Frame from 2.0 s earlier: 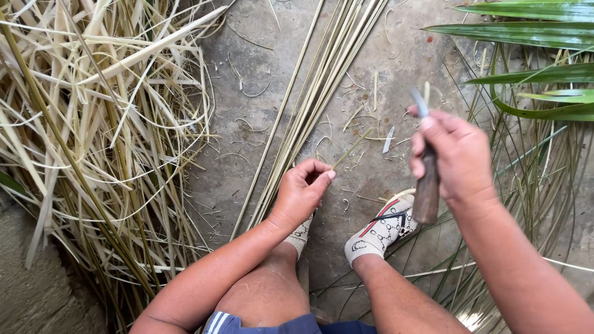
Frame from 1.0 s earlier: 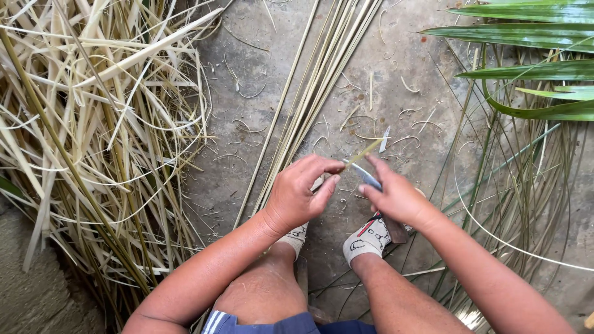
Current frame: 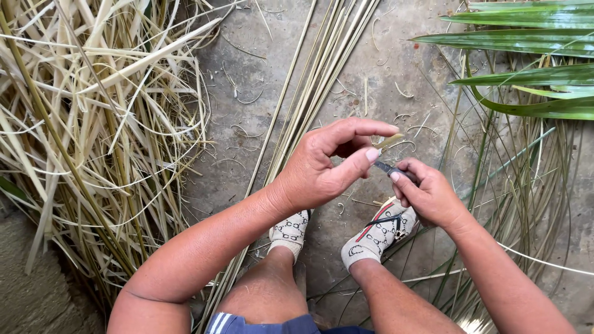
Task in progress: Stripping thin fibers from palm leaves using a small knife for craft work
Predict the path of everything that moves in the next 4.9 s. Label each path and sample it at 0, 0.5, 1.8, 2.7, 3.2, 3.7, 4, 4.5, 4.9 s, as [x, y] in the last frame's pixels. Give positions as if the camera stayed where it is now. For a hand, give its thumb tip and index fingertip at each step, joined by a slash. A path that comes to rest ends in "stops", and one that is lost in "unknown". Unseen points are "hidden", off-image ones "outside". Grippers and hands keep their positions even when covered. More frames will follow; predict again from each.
small knife with wooden handle: [405, 179] [414, 184] [426, 177] [371, 214] [375, 217] [449, 169] [390, 198] [399, 195] [396, 204]
thin green palm strip: [383, 144] [376, 162] [367, 218] [357, 181] [366, 186] [368, 199] [356, 179] [355, 188] [343, 174]
left hand: [371, 152]/[387, 133] [371, 172]/[384, 164] [350, 220]/[362, 216] [357, 179]/[358, 176] [360, 186]/[361, 185] [357, 203]/[362, 203] [351, 185]/[357, 181] [349, 191]/[354, 190] [342, 181]/[342, 166]
right hand: [400, 175]/[393, 172] [405, 185]/[396, 145] [422, 165]/[409, 147] [369, 192]/[363, 162] [375, 194]/[367, 169] [455, 126]/[449, 106] [382, 185]/[394, 139] [397, 170]/[386, 148] [384, 185]/[378, 161]

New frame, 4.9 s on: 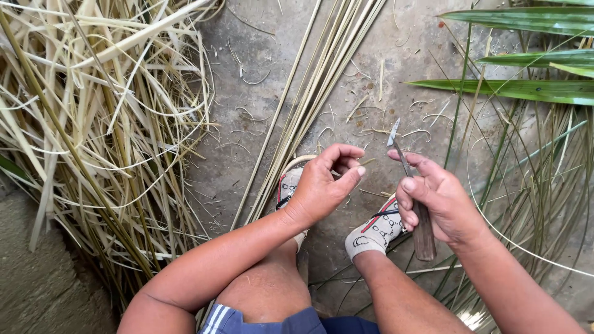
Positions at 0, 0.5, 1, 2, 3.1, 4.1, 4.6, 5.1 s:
small knife with wooden handle: [416, 199] [387, 206] [402, 175] [384, 180] [376, 186] [373, 187] [374, 173] [351, 174]
thin green palm strip: [360, 164] [330, 148] [357, 157] [372, 183] [371, 193] [369, 193] [367, 174] [363, 162]
left hand: [359, 171]/[360, 155] [315, 163]/[323, 155] [340, 169]/[357, 155] [361, 185]/[368, 182] [359, 194]/[357, 197] [359, 195]/[359, 196] [359, 184]/[365, 176] [355, 173]/[360, 159]
right hand: [405, 179]/[400, 152] [379, 191]/[375, 201] [388, 169]/[397, 176] [375, 186]/[388, 184] [372, 197]/[384, 191] [371, 196]/[385, 191] [368, 179]/[380, 177] [380, 160]/[377, 129]

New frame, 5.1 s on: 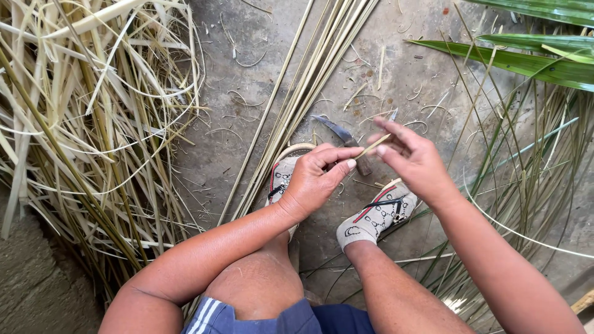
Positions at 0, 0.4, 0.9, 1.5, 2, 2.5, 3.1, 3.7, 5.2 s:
thin green palm strip: [362, 153] [368, 145] [367, 142] [377, 141] [376, 127] [357, 130] [345, 141] [338, 157] [338, 147]
left hand: [354, 165]/[359, 150] [357, 153]/[364, 142] [352, 144]/[359, 137] [375, 118]/[381, 127] [382, 95]/[372, 122] [363, 79]/[350, 121] [337, 73]/[340, 116] [330, 54]/[343, 100] [347, 68]/[356, 99]
right hand: [379, 152]/[377, 120] [381, 142]/[384, 134] [372, 150]/[378, 147] [388, 149]/[396, 144] [388, 138]/[400, 132] [376, 153]/[386, 145] [384, 155]/[390, 138] [340, 169]/[340, 161] [339, 154]/[344, 143]

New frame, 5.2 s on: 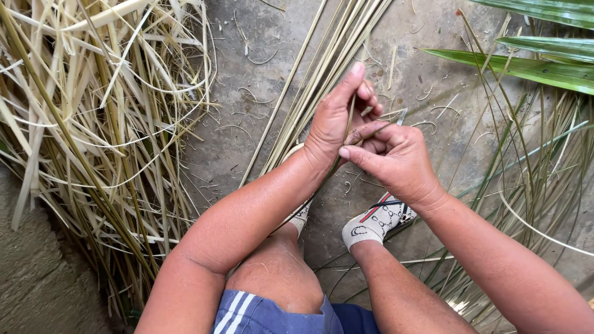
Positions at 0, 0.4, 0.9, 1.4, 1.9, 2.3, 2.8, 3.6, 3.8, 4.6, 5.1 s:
thin green palm strip: [344, 145] [338, 157] [353, 136] [349, 143] [350, 142] [337, 161] [344, 146] [355, 137] [338, 162] [336, 161] [339, 156]
left hand: [355, 67]/[363, 97] [337, 59]/[350, 81] [361, 72]/[370, 98] [362, 64]/[358, 106] [357, 65]/[363, 112] [352, 61]/[367, 103] [353, 58]/[358, 92] [352, 60]/[365, 87] [341, 52]/[357, 79] [358, 51]/[367, 91] [349, 42]/[356, 81]
right hand: [345, 152]/[350, 141] [342, 165]/[343, 159] [361, 143]/[362, 136] [356, 149]/[357, 143] [356, 143]/[360, 132] [342, 164]/[344, 160] [348, 152]/[352, 148] [359, 145]/[363, 137] [342, 169]/[342, 162] [343, 167]/[344, 160] [347, 165]/[347, 155]

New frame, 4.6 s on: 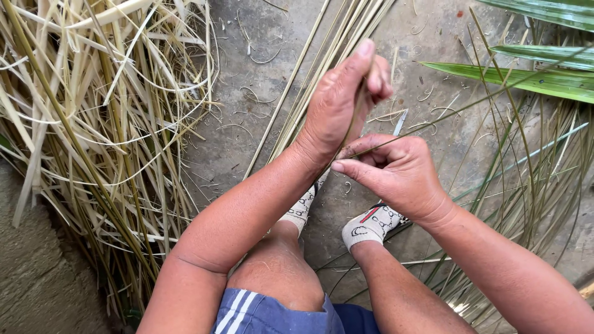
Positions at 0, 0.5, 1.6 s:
thin green palm strip: [338, 161] [341, 156] [359, 136]
left hand: [361, 50]/[371, 90] [352, 41]/[360, 80] [367, 58]/[373, 93]
right hand: [345, 166]/[346, 160] [348, 165]/[349, 155] [365, 146]/[367, 135]

